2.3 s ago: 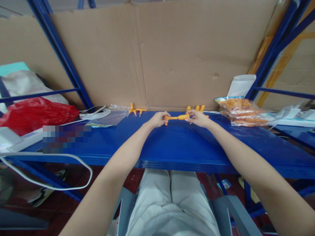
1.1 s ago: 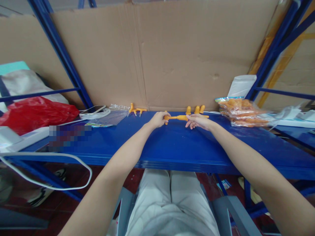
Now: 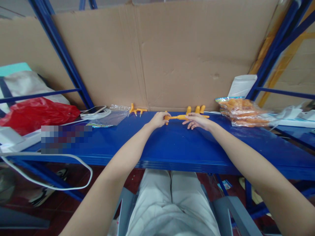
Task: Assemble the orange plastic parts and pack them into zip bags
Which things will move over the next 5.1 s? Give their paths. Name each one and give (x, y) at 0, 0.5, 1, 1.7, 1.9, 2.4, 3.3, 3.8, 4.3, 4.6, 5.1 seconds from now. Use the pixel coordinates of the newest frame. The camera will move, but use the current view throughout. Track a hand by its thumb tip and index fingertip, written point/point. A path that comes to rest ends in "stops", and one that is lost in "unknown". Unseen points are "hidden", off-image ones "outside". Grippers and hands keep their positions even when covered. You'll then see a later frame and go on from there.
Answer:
left hand: (166, 122)/(170, 117) (166, 121)/(170, 118) (166, 121)/(170, 117) (165, 122)/(169, 117) (165, 121)/(168, 117) (164, 121)/(167, 117) (164, 123)/(165, 116) (171, 123)/(169, 119) (172, 120)/(171, 119) (173, 121)/(170, 120) (176, 121)/(173, 119)
right hand: (184, 115)/(183, 116) (184, 111)/(183, 120) (184, 113)/(183, 119) (182, 116)/(184, 119) (183, 116)/(185, 119) (181, 117)/(184, 117) (178, 119)/(182, 116) (182, 111)/(185, 119) (187, 111)/(187, 117) (186, 111)/(188, 117) (189, 110)/(189, 116)

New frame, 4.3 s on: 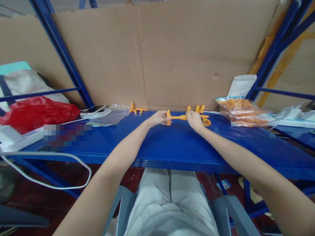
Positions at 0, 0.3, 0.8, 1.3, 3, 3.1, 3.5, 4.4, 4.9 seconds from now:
left hand: (172, 120)/(170, 118) (172, 120)/(170, 119) (175, 121)/(172, 119) (176, 119)/(173, 116) (176, 118)/(173, 115) (176, 117)/(173, 115) (178, 118)/(174, 116) (175, 119)/(172, 116) (175, 118)/(172, 116)
right hand: (186, 110)/(187, 117) (186, 111)/(188, 116) (188, 110)/(189, 116) (188, 110)/(188, 117) (188, 106)/(190, 116) (188, 105)/(191, 115) (193, 106)/(190, 114) (188, 107)/(190, 116) (188, 107)/(191, 116)

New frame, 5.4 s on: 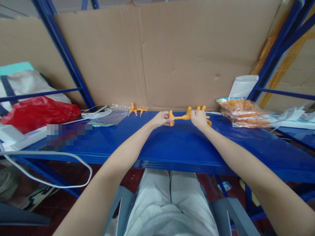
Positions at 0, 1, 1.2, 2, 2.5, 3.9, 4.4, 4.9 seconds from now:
orange T-handle corkscrew: (172, 118) (165, 114) (167, 115) (187, 116) stops
orange bell-shaped sleeve: (187, 117) (179, 119) (178, 118) (192, 120) stops
orange T-handle corkscrew: (142, 110) (142, 110) (142, 110) (142, 110) (142, 110) (162, 121) (159, 120) (161, 121)
left hand: (176, 120)/(173, 118) (164, 115)/(167, 115) (164, 117)/(167, 114) (161, 119)/(162, 116) (147, 118)/(145, 117) (162, 121)/(161, 121) (157, 121)/(157, 118) (159, 123)/(161, 121)
right hand: (191, 110)/(189, 117) (178, 122)/(180, 119) (178, 123)/(179, 119) (189, 122)/(194, 122) (191, 118)/(193, 121) (206, 111)/(203, 109) (197, 112)/(197, 112) unknown

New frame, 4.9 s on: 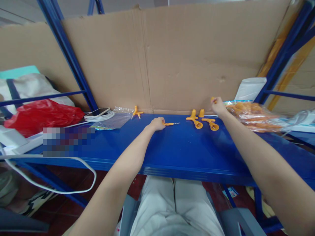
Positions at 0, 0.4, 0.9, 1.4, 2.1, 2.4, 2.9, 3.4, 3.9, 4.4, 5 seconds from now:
orange T-handle corkscrew: (165, 124) (166, 124) (168, 120) (169, 120) (171, 120) stops
orange bell-shaped sleeve: (206, 107) (205, 102) (191, 118) (191, 119) (186, 121) stops
left hand: (163, 126)/(164, 124) (163, 127)/(165, 125) (168, 124)/(169, 119) (169, 124)/(169, 119) (171, 125)/(171, 120) stops

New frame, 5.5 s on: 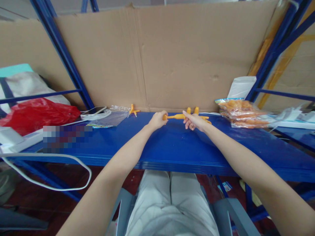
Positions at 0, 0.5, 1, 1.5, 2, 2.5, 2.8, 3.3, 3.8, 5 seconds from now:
orange T-handle corkscrew: (167, 118) (166, 117) (167, 117) (167, 118) (169, 118) (170, 117) (167, 116) (180, 118) stops
orange bell-shaped sleeve: (180, 117) (180, 117) (180, 117) (180, 118) (181, 119) (181, 119) (178, 119) (184, 121) stops
right hand: (182, 110)/(180, 120) (181, 115)/(180, 119) (181, 113)/(180, 119) (179, 121)/(179, 117) (178, 121)/(178, 121) (177, 121)/(178, 122) (178, 123)/(176, 115) (179, 121)/(182, 118) (182, 124)/(181, 121) (199, 110)/(196, 109)

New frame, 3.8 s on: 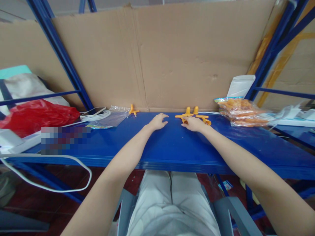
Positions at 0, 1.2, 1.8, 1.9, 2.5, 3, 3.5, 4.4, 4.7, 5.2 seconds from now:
orange bell-shaped sleeve: (196, 110) (196, 110) (200, 103) (201, 100) (197, 106) (196, 108) (196, 109) (193, 110) (190, 110) (181, 116)
orange T-handle corkscrew: (132, 108) (132, 108) (132, 108) (132, 108) (132, 108) (141, 112) (152, 114) (153, 114) (152, 106) (170, 104)
orange T-handle corkscrew: (134, 111) (134, 111) (134, 111) (134, 111) (134, 111) (139, 114) (152, 117) (153, 118) (152, 117) (150, 116)
left hand: (166, 122)/(169, 117) (167, 122)/(169, 120) (145, 118)/(142, 113) (144, 119)/(139, 116) (144, 118)/(141, 117) (150, 116)/(149, 118) (149, 115)/(149, 113) (154, 117)/(152, 118) (153, 110)/(156, 112) (172, 109)/(172, 111)
right hand: (182, 124)/(181, 121) (198, 109)/(195, 109) (196, 106)/(198, 103) (197, 103)/(199, 100) (193, 110)/(192, 106) (192, 113)/(191, 108) (192, 114)/(191, 109) (190, 115)/(188, 111) (188, 114)/(186, 112) (174, 120)/(174, 120)

